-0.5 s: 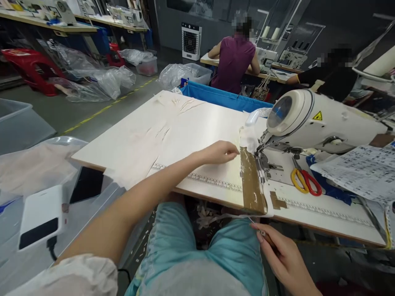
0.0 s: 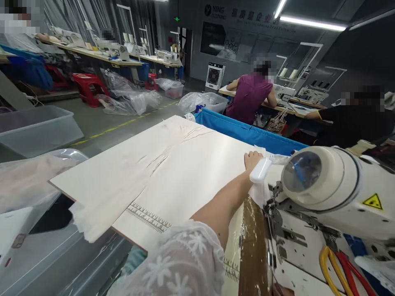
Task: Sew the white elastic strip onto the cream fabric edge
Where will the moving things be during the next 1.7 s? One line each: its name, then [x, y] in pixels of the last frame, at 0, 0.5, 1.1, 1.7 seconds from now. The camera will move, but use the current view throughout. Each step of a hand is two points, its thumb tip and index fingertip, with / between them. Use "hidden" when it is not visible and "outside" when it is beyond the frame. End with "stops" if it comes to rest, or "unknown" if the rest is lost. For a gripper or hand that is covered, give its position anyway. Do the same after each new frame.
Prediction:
wooden-handled awl: outside outside [196, 193] [201, 191]
cream fabric piece: [259, 185] [238, 164] [150, 281] [158, 182]
left hand: [262, 160]/[262, 161] [227, 119]/[232, 123] unknown

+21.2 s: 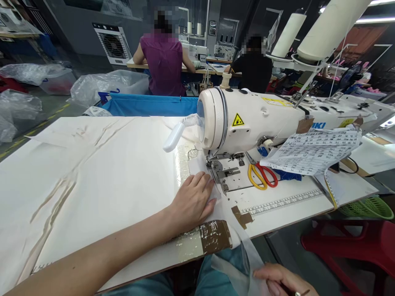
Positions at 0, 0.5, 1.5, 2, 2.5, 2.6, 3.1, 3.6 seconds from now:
wooden-handled awl: hidden [276, 269] [258, 257] [251, 238] [251, 246] [251, 246] [250, 241] [270, 245]
white elastic strip: hidden [238, 227] [231, 220] [226, 208] [227, 212] [227, 212] [227, 210] [242, 200]
left hand: [215, 198]/[214, 183] [214, 198]/[215, 182] [205, 187]/[211, 177] [204, 179]/[209, 173] [210, 192]/[214, 185] [210, 193]/[214, 186] [209, 187]/[213, 180] [206, 175]/[208, 176]

